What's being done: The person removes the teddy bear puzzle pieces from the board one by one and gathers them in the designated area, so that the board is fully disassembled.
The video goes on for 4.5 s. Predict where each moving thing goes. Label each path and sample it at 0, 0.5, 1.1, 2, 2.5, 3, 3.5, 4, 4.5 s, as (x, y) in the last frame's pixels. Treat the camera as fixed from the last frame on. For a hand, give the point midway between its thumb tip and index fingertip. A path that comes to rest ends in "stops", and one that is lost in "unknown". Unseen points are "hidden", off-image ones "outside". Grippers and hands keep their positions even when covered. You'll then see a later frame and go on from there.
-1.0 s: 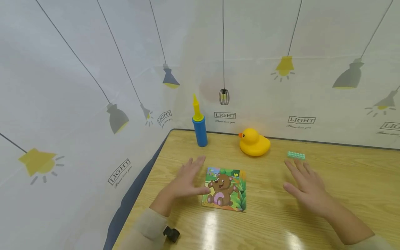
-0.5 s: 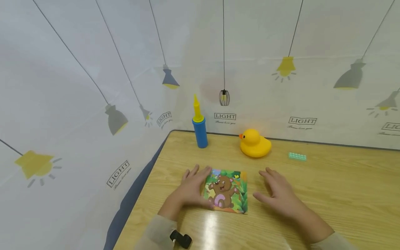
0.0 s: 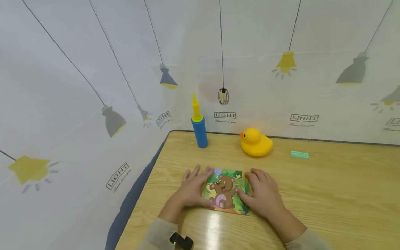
blue sky and green corner puzzle piece: (216, 175) (216, 175) (216, 175) (214, 176) (214, 175) (213, 175) (213, 175) (217, 175) (235, 178)
right hand: (239, 179) (222, 178) (216, 176) (214, 177) (214, 176) (213, 175) (216, 175) (222, 175) (237, 176)

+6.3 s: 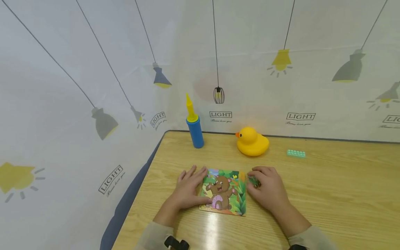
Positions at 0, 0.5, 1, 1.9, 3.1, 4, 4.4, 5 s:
right hand: (248, 176) (235, 178) (225, 178) (222, 177) (220, 180) (224, 176) stops

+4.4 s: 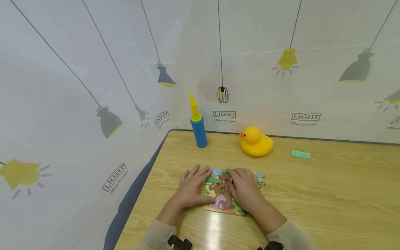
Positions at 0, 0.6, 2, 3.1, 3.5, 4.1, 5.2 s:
bear head puzzle piece: (226, 178) (226, 177) (277, 181) (284, 182) stops
right hand: (227, 175) (226, 175) (277, 180) (283, 179) (282, 176) (274, 174) (234, 180)

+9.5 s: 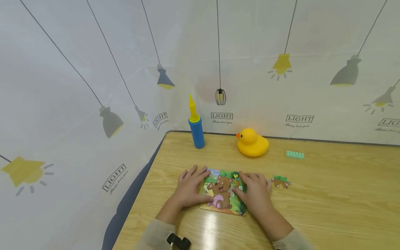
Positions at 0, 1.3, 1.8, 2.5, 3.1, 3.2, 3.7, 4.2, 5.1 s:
green and orange corner puzzle piece: (238, 179) (252, 183) (281, 184) (310, 187) (306, 185) stops
right hand: (234, 178) (250, 183) (277, 185) (303, 185) (303, 186) (303, 186) (303, 184) (264, 183) (211, 189)

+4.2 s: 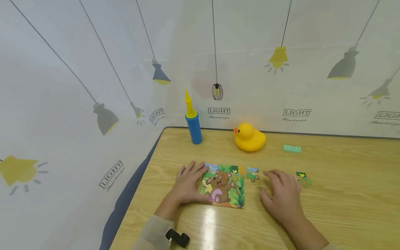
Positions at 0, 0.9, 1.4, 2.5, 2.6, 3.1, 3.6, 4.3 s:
right hand: (261, 178) (208, 184) (208, 185) (209, 181) stops

